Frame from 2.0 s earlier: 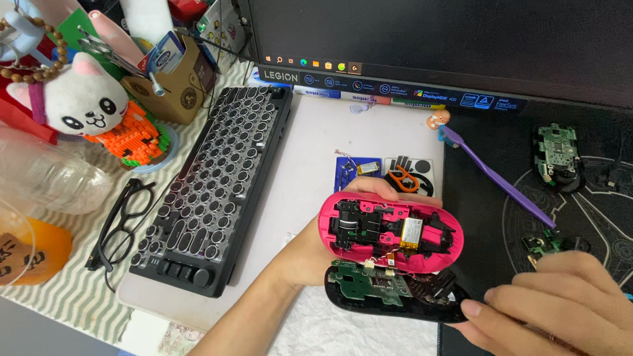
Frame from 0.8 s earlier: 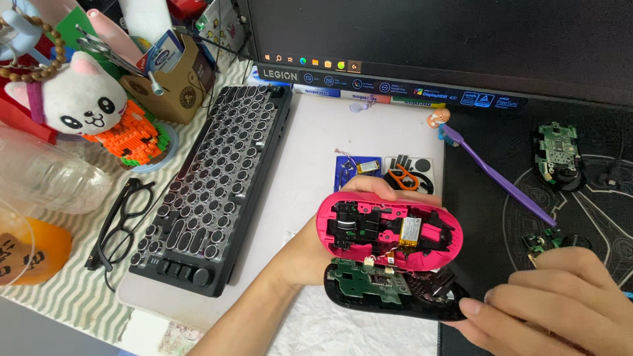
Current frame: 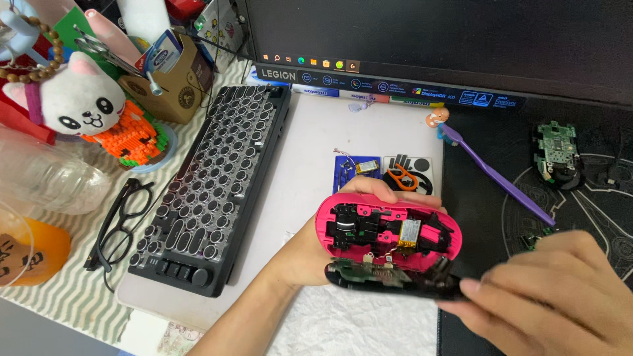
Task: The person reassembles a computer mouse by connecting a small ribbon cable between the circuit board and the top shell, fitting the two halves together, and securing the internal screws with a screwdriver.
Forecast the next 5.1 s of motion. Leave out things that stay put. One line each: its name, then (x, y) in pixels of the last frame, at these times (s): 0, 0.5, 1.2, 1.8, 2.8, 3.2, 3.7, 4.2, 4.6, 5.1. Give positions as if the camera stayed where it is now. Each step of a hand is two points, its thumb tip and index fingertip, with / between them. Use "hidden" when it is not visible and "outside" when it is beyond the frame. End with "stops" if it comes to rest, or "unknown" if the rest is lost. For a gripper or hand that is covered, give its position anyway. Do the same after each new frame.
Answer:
pink mouse top shell: (388, 231) (343, 217) (351, 222) (356, 229) (330, 221) (314, 183) (305, 176) (307, 189) (313, 191) (317, 191)
black mouse base with circuit board: (396, 279) (408, 230) (411, 234) (413, 240) (393, 233) (367, 188) (354, 175) (356, 182) (362, 187) (365, 190)
small silver screwdriver: hidden hidden hidden (506, 246) (515, 213) (517, 202) (481, 219) (460, 225) (476, 215) (464, 218)
left hand: (388, 281)/(393, 206) (404, 281)/(414, 205) (407, 281)/(418, 204) (409, 287)/(419, 212) (399, 274)/(399, 199) (369, 196)/(365, 158) (351, 175)/(348, 149) (360, 183)/(350, 157) (366, 189)/(357, 165) (370, 191)/(361, 167)
right hand: (442, 294)/(466, 278) (441, 258)/(455, 210) (429, 274)/(428, 235) (435, 276)/(430, 240) (448, 271)/(432, 221) (498, 206)/(500, 171) (475, 213)/(462, 223) (462, 215)/(468, 220) (476, 207)/(490, 219) (460, 212)/(465, 218)

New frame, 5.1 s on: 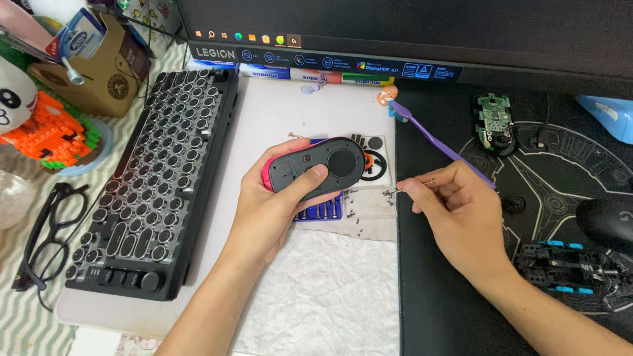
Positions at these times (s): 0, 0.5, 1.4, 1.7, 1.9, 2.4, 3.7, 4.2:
pink mouse top shell: (267, 174) (278, 179) (308, 200) (307, 200) (308, 199) (306, 201) (313, 196) (313, 195)
black mouse base with circuit board: (316, 169) (329, 180) (362, 217) (360, 217) (361, 217) (362, 219) (356, 232) (356, 232)
small silver screwdriver: (413, 188) (432, 177) (428, 193) (427, 194) (427, 194) (425, 198) (427, 235) (427, 234)
left hand: (321, 170)/(312, 146) (334, 181)/(326, 156) (366, 219)/(364, 193) (365, 219)/(363, 192) (366, 220)/(364, 194) (365, 219)/(364, 193) (369, 222)/(361, 202) (370, 220)/(363, 204)
right hand: (410, 183)/(415, 188) (444, 171)/(455, 182) (431, 188)/(447, 204) (431, 188)/(448, 206) (428, 187)/(445, 206) (427, 191)/(444, 206) (413, 237)/(437, 228) (412, 235)/(440, 228)

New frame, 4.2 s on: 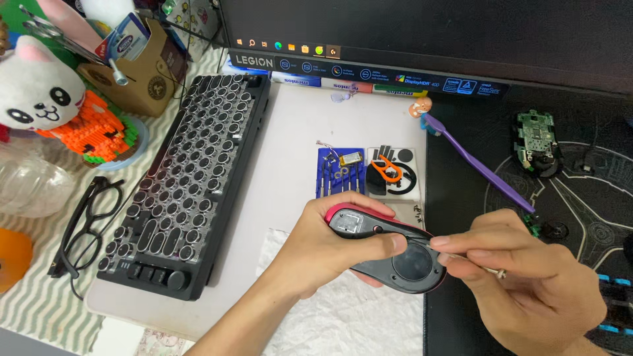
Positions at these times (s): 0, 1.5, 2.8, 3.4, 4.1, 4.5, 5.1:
pink mouse top shell: (344, 208) (345, 210) (350, 219) (350, 219) (351, 219) (352, 219) (338, 208)
black mouse base with circuit board: (387, 249) (386, 252) (396, 250) (396, 251) (396, 251) (396, 250) (338, 173)
small silver screwdriver: (464, 258) (460, 265) hidden (434, 239) (433, 239) (443, 222) (458, 199)
left hand: (403, 239)/(395, 221) (403, 247)/(393, 224) (395, 244)/(402, 227) (398, 242)/(401, 226) (400, 244)/(403, 227) (400, 241)/(405, 224) (327, 169)/(353, 154)
right hand: (446, 258)/(480, 254) (443, 269)/(462, 257) (426, 249)/(481, 273) (445, 249)/(469, 264) (443, 248)/(473, 262) (439, 252)/(473, 262) (450, 198)/(460, 195)

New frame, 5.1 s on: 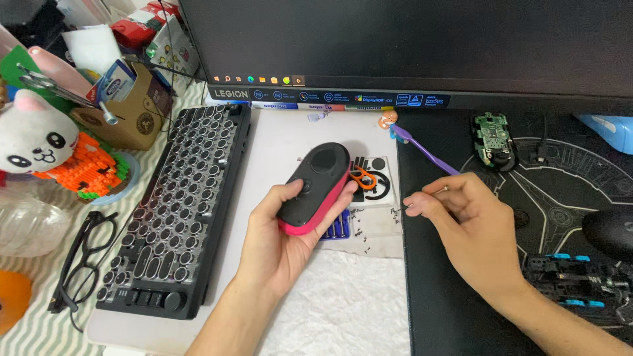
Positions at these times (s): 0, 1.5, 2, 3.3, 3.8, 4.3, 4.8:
pink mouse top shell: (316, 217) (342, 280) (354, 307) (348, 312) stops
black mouse base with circuit board: (314, 185) (340, 228) (364, 254) stops
small silver screwdriver: (423, 198) (425, 203) (431, 224) (423, 230) (421, 230) (419, 235) (419, 227)
left hand: (301, 182)/(327, 167) (320, 198)/(340, 183) (366, 258)/(377, 201) (374, 251)/(379, 201) (376, 246)/(378, 203) (371, 251)/(376, 202) (373, 255)/(376, 202)
right hand: (416, 198)/(425, 194) (418, 199)/(426, 199) (426, 217)/(439, 221) (418, 228)/(431, 225) (417, 228)/(430, 228) (416, 234)/(428, 233) (418, 223)/(431, 224)

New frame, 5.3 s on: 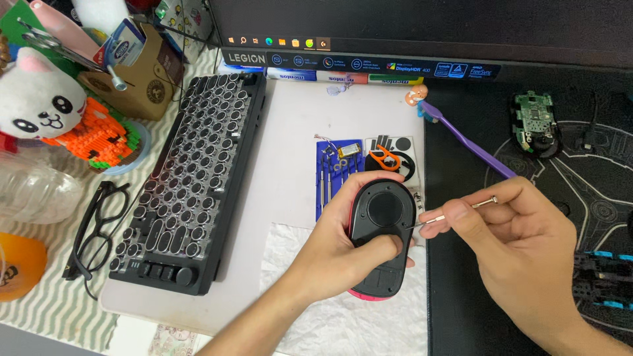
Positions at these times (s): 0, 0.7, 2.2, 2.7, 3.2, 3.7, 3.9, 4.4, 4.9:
pink mouse top shell: (367, 297) (353, 222) (355, 219) (352, 218) (352, 214) (340, 212) (339, 211) (343, 212) (347, 213)
black mouse base with circuit board: (381, 238) (382, 238) (383, 240) (380, 241) (377, 233) (368, 225) (367, 226) (372, 227) (374, 225)
small silver screwdriver: (451, 214) (451, 216) (451, 216) (452, 224) (423, 238) (407, 204) (400, 205) (404, 208) (417, 212)
left hand: (399, 241)/(402, 182) (395, 243)/(403, 183) (404, 243)/(407, 189) (399, 242)/(406, 194) (396, 230)/(397, 188) (377, 224)/(373, 167) (375, 226)/(371, 166) (380, 229)/(377, 168) (383, 228)/(379, 171)
right hand: (449, 207)/(463, 211) (450, 207)/(462, 213) (452, 206)/(464, 215) (446, 223)/(464, 225) (411, 245)/(428, 246) (415, 210)/(420, 205) (410, 210)/(434, 220) (417, 217)/(416, 210) (413, 221)/(441, 219)

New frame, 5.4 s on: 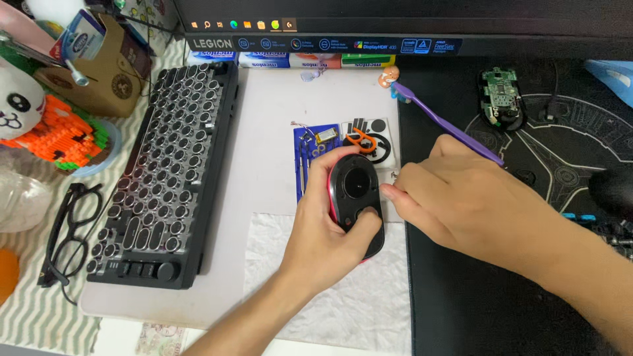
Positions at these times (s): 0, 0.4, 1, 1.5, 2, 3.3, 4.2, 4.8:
pink mouse top shell: (331, 196) (335, 197) (335, 242) (326, 236) (329, 240) (344, 213) (341, 203) (339, 195)
black mouse base with circuit board: (357, 205) (361, 207) (334, 190) (323, 184) (330, 187) (372, 229) (366, 236) (361, 229)
small silver screwdriver: (393, 178) (397, 171) (403, 161) (427, 171) (420, 172) (427, 169) (429, 179) (420, 196)
left hand: (365, 211)/(358, 154) (370, 212)/(361, 156) (318, 161)/(332, 138) (292, 144)/(323, 131) (301, 144)/(334, 135) (389, 217)/(398, 183) (383, 202)/(392, 189) (370, 199)/(381, 188)
right hand: (387, 195)/(430, 204) (386, 196)/(433, 205) (413, 159)/(424, 167) (418, 165)/(425, 165) (407, 172)/(418, 168) (422, 160)/(426, 163) (417, 175)/(426, 179) (398, 196)/(401, 192)

